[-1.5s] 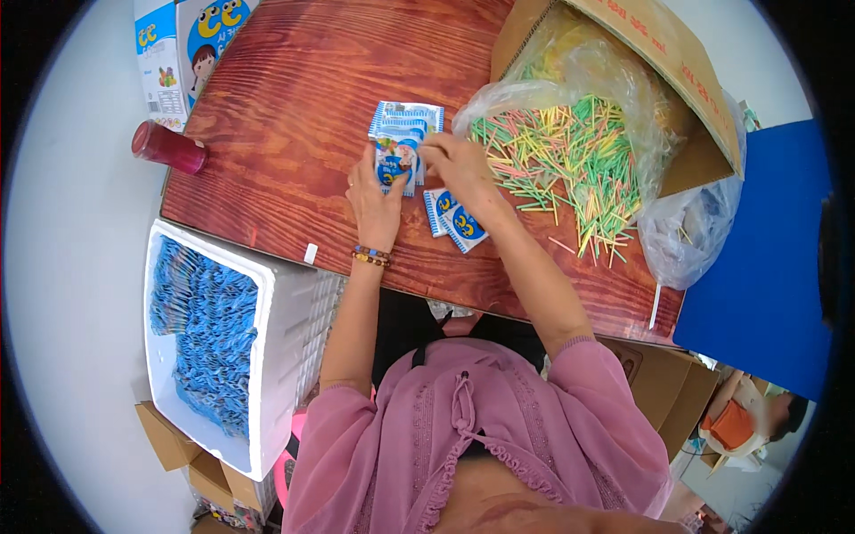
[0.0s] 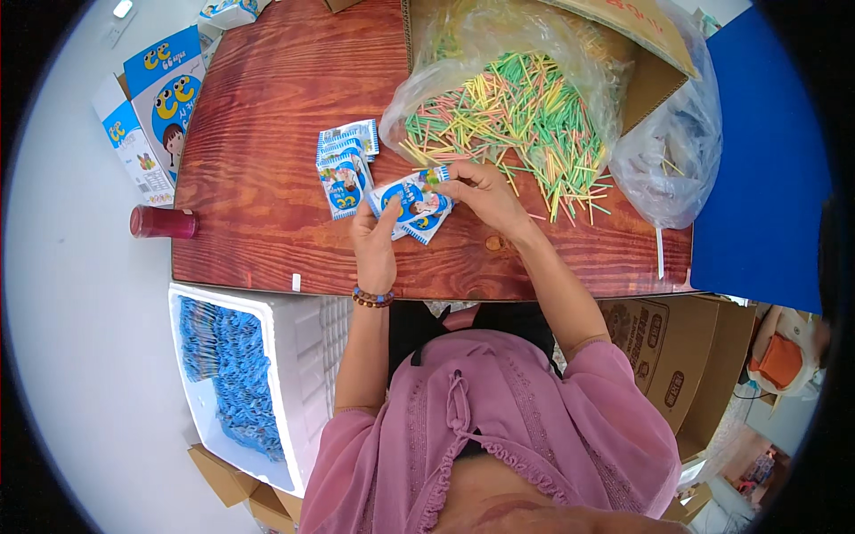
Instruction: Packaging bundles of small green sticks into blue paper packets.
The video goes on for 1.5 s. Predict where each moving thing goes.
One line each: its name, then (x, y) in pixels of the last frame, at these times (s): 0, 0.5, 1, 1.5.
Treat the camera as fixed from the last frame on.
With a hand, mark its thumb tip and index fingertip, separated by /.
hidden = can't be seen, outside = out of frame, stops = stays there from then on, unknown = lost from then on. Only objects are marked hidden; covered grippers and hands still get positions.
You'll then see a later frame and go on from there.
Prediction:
right hand: (439, 189)/(434, 190) (443, 193)/(445, 199) (440, 230)/(431, 201) (446, 192)/(431, 180)

